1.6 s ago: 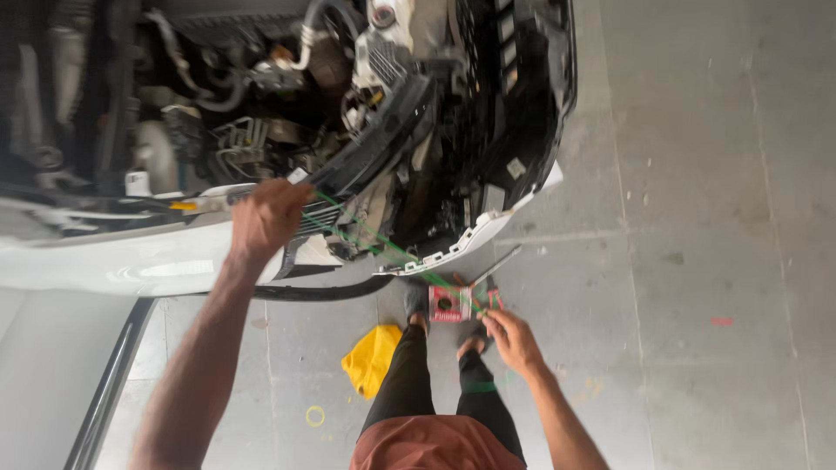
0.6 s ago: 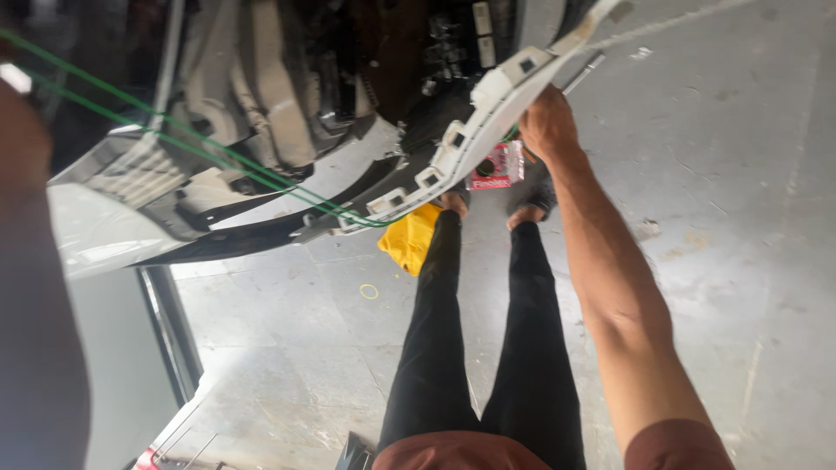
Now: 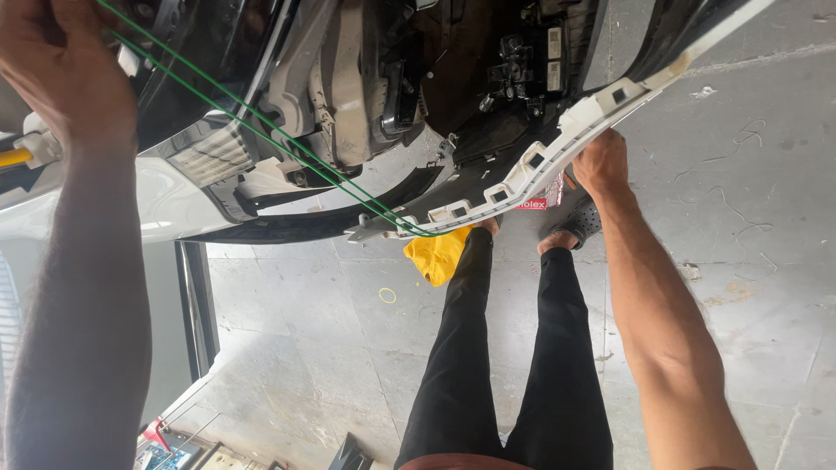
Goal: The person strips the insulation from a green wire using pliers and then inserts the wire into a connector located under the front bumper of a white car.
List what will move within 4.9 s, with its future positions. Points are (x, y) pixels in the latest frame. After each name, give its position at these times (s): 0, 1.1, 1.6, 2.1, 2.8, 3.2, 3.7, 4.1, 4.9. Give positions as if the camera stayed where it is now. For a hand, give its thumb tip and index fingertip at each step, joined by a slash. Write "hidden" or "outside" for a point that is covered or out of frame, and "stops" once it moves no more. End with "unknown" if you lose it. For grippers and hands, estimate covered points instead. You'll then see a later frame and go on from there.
green wire: (313, 163) (325, 234) (332, 239) (330, 341) (204, 443) (162, 440) outside outside (404, 449)
right hand: (553, 115)/(559, 104) (557, 205)/(548, 197) (553, 217)/(552, 204) (592, 264)/(592, 261) (584, 415)/(592, 405) (588, 426)/(601, 419) outside/(584, 466) outside/(594, 447) (450, 439)/(439, 420)

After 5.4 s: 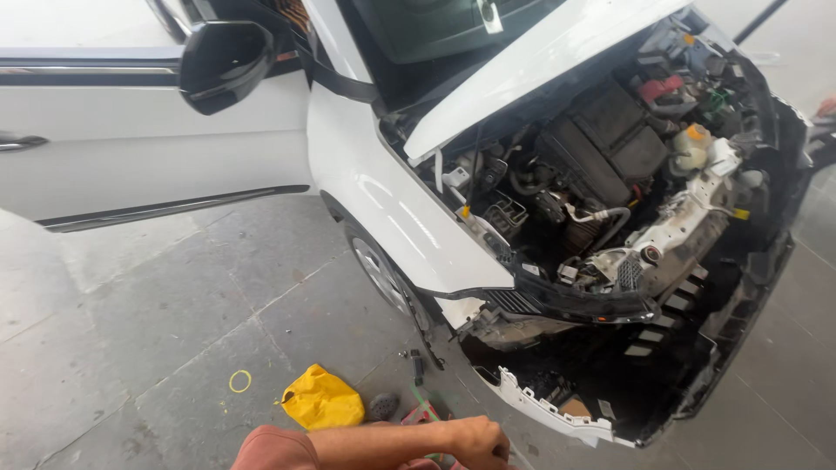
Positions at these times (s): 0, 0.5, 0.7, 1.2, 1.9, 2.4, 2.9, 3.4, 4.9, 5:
left hand: outside/(499, 466) outside/(499, 468) outside outside outside outside outside outside outside outside
right hand: (503, 436)/(508, 427) (511, 456)/(514, 446) outside outside outside outside unknown

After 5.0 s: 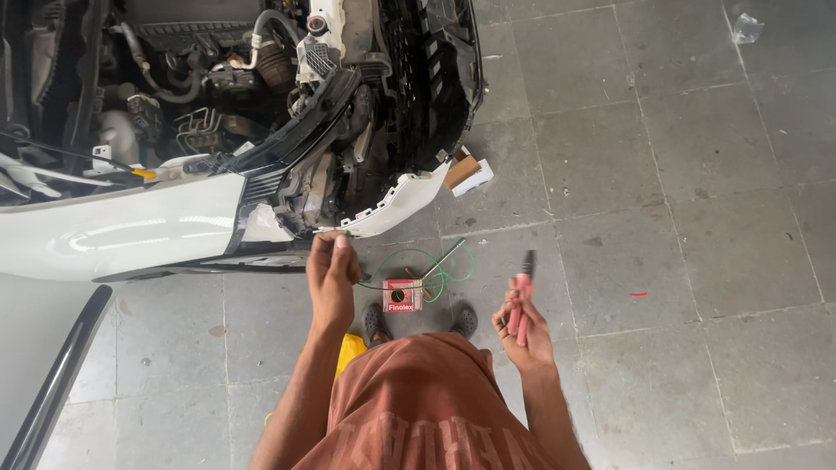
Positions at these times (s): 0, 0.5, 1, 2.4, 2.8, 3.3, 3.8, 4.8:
green wire: (385, 281) (405, 245) (355, 310) (403, 307) (400, 295) (387, 265) (380, 255) (388, 272)
pliers with pink-red handles: (524, 290) (462, 275) (579, 262) (439, 310) (436, 306) (440, 285) (441, 300) (421, 304)
left hand: (343, 241)/(348, 245) (425, 265)/(428, 268) (130, 323)/(138, 324) (387, 286)/(419, 282) (390, 282)/(417, 284) (383, 272)/(401, 272) (375, 265)/(383, 263) (377, 275)/(382, 267)
right hand: (523, 293)/(512, 284) (464, 273)/(453, 268) (578, 254)/(566, 251) (422, 349)/(421, 349) (416, 342)/(414, 341) (421, 307)/(411, 292) (427, 323)/(420, 314) (412, 329)/(402, 314)

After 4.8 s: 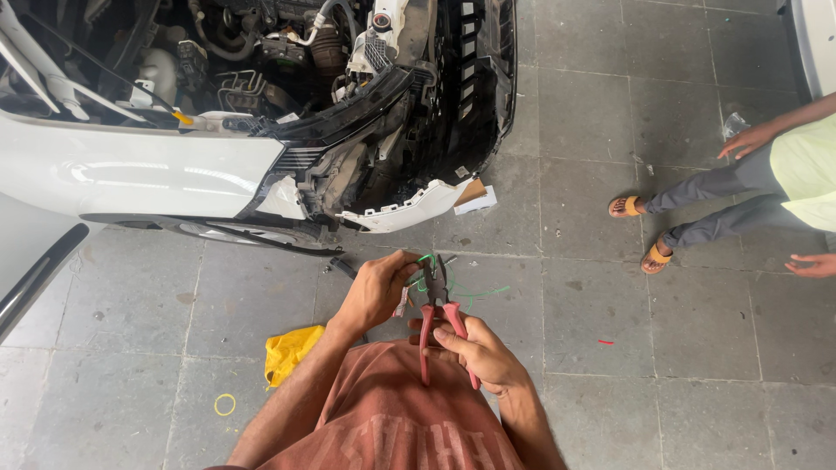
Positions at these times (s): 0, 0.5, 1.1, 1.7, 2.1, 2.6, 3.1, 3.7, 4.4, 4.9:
green wire: (425, 268) (435, 271) (437, 279) (442, 273) (411, 245) (458, 289) (458, 310) (463, 309) (482, 315) (474, 325)
pliers with pink-red handles: (439, 307) (446, 292) (450, 296) (467, 297) (523, 318) (511, 289) (525, 294) (529, 293) (518, 300) (508, 309)
left hand: (414, 268)/(419, 262) (423, 282)/(428, 273) (426, 289)/(440, 283) (422, 278)/(423, 287) (395, 265)/(400, 275) (434, 306)/(440, 309) (433, 314)/(431, 315) (441, 310)/(444, 305) (468, 317)/(465, 313) (462, 332)/(459, 329)
right hand: (438, 327)/(424, 312) (440, 310)/(430, 303) (444, 313)/(432, 310) (452, 301)/(442, 301) (518, 326)/(496, 304) (479, 300)/(487, 275) (489, 308)/(501, 279) (493, 311)/(502, 287) (501, 319)/(506, 317) (499, 328)/(494, 321)

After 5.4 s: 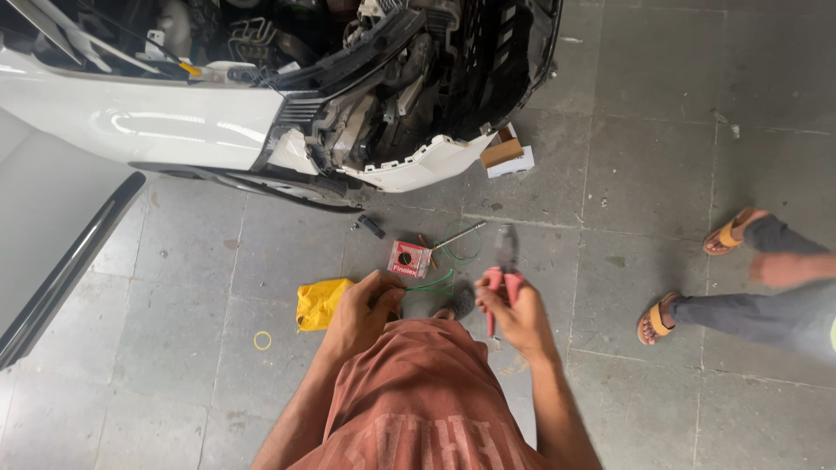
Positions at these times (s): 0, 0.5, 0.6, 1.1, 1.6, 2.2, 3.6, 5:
green wire: (425, 286) (285, 309) (261, 309) (341, 286) (351, 206) (438, 174) (365, 150) (386, 176)
pliers with pink-red handles: (504, 277) (516, 296) (504, 303) (428, 302) (426, 242) (468, 178) (409, 175) (418, 193)
left hand: (398, 294)/(398, 292) (274, 419)/(288, 410) (241, 428)/(258, 421) (292, 282)/(300, 278) (337, 216)/(336, 215) (426, 189)/(422, 193) (380, 161)/(369, 164) (413, 194)/(384, 199)
right hand: (483, 290)/(485, 287) (480, 303)/(487, 290) (470, 311)/(478, 297) (411, 304)/(426, 278) (410, 255)/(411, 233) (458, 186)/(459, 183) (401, 184)/(409, 188) (412, 206)/(422, 213)

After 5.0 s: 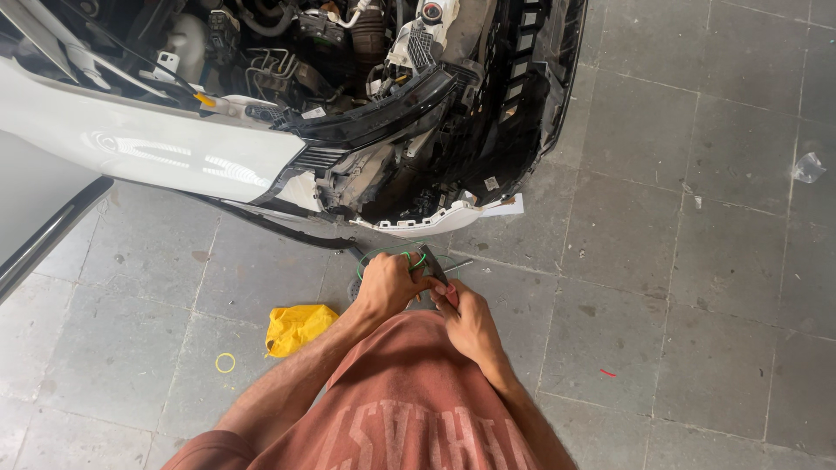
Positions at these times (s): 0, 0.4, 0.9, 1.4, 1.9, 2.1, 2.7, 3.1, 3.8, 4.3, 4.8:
green wire: (411, 258) (410, 254) (413, 247) (409, 252) (420, 263) (411, 256) (412, 261) (408, 259) (401, 289) (402, 252) (385, 254)
pliers with pink-red handles: (441, 278) (451, 277) (492, 256) (469, 249) (487, 251) (478, 259) (454, 274) (446, 276) (492, 237) (452, 257) (439, 270)
left hand: (438, 281)/(407, 281) (436, 263)/(410, 269) (435, 263)/(415, 261) (432, 269)/(417, 259) (432, 267)/(433, 276) (423, 253)/(428, 260) (429, 266)/(433, 272) (437, 281)/(412, 284) (381, 345)/(386, 381) (443, 260)/(425, 258) (426, 273)/(389, 276)
right hand: (436, 293)/(443, 299) (444, 280)/(442, 286) (457, 267)/(460, 263) (430, 258)/(439, 261) (453, 257)/(455, 258) (459, 270)/(456, 254) (443, 284)/(446, 284) (443, 292)/(444, 286) (477, 250)/(477, 247) (446, 270)/(446, 262) (436, 282)/(435, 273)

